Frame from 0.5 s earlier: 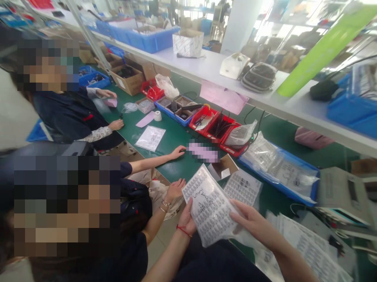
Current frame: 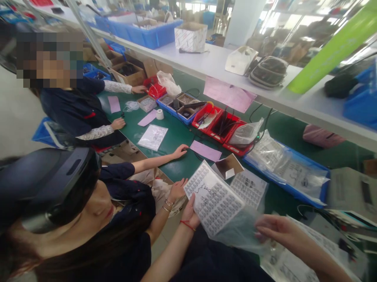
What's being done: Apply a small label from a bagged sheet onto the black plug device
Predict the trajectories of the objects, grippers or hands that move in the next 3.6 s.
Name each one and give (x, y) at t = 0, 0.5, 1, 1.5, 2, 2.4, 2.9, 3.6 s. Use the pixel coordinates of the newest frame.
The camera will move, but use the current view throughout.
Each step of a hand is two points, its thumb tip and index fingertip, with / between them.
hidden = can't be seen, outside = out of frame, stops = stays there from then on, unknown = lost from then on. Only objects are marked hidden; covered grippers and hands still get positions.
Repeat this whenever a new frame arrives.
bagged label sheet with handwriting: (213, 200) (216, 200) (210, 197) (196, 192) (198, 189) (201, 185) (205, 184) (216, 184)
left hand: (196, 194)/(202, 191) (196, 193)/(203, 189) (191, 192)/(197, 189) (185, 193)/(185, 191) (223, 214)/(221, 212) (217, 207)/(220, 211) (227, 204)/(225, 209) (241, 210)/(240, 216)
right hand: (254, 226)/(253, 231) (255, 217)/(256, 225) (258, 211)/(250, 214) (223, 194)/(223, 202) (224, 190)/(227, 201) (229, 190)/(227, 196) (230, 195)/(227, 198) (246, 203)/(242, 212)

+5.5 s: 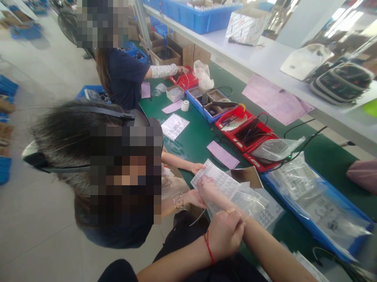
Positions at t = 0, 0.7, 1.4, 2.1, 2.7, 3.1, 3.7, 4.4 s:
bagged label sheet with handwriting: (219, 188) (219, 187) (218, 187) (215, 188) (322, 166) stops
small gray label: hidden hidden hidden hidden (285, 235) (275, 233) (281, 245) (285, 238)
black plug device with white cord: (231, 174) (231, 174) (231, 174) (231, 174) (231, 174) (231, 174) (231, 174) (220, 176)
left hand: (242, 226)/(240, 229) (241, 225)/(238, 228) (242, 224)/(240, 226) (246, 223)/(245, 226) (288, 236)/(275, 239) (272, 230)/(265, 238) (269, 243)/(274, 252) (213, 175)/(209, 173)
right hand: (184, 178)/(189, 176) (193, 181)/(190, 194) (194, 176)/(191, 186) (230, 200)/(233, 201) (295, 239)/(298, 242) (304, 238)/(300, 233) (287, 245)/(289, 255) (293, 239)/(283, 243)

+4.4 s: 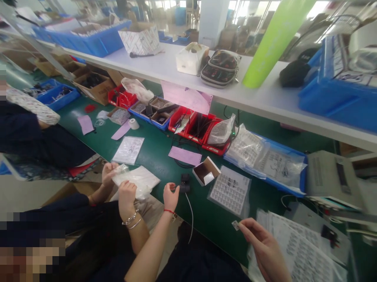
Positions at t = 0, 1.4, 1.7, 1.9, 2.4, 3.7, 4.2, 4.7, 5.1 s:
small gray label: (236, 225) (213, 198) (211, 195) (211, 193) (213, 192) (210, 202) (214, 197) (210, 197) (209, 197)
black plug device with white cord: (183, 185) hidden hidden hidden (194, 184) (190, 187) stops
right hand: (239, 224)/(238, 229) (215, 194)/(215, 202) (213, 191)/(212, 198) (213, 191)/(212, 196) (216, 189)/(215, 195) (211, 201)/(212, 202) (216, 193)/(216, 200) (212, 193)/(213, 201) (211, 193)/(211, 200)

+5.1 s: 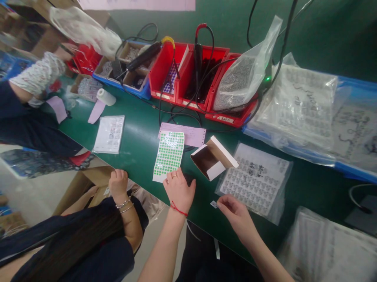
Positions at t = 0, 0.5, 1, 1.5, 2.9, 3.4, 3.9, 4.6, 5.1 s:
small gray label: (214, 204) (210, 197) (192, 191) (184, 195) (182, 196) (183, 196) (183, 196) (182, 194) hidden
black plug device with white cord: (187, 185) (185, 190) (182, 201) (180, 203) (179, 203) (180, 203) (181, 202) (181, 198) (181, 193)
left hand: (191, 179)/(181, 169) (188, 190)/(180, 185) (184, 206)/(174, 204) (183, 208)/(173, 208) (181, 209)/(171, 209) (182, 209)/(171, 209) (183, 208)/(172, 209) (181, 205)/(171, 206) (193, 193)/(184, 177)
right hand: (217, 200)/(218, 206) (213, 195)/(213, 199) (194, 188)/(195, 190) (187, 193)/(188, 196) (185, 194)/(186, 197) (186, 194)/(186, 197) (187, 193)/(187, 197) (188, 191)/(192, 187) (214, 235)/(219, 230)

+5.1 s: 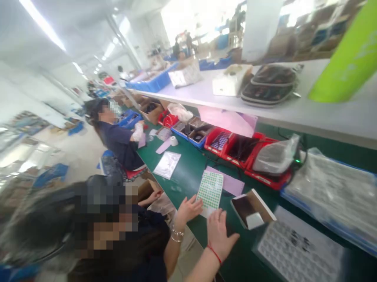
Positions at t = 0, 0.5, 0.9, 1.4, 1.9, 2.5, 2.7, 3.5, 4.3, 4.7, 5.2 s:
left hand: (232, 230)/(225, 212) (182, 227)/(200, 224) (205, 274)/(202, 278) outside (243, 250)/(246, 251) (243, 247)/(245, 252) (248, 248)/(244, 250) outside outside outside (365, 234)/(351, 229)

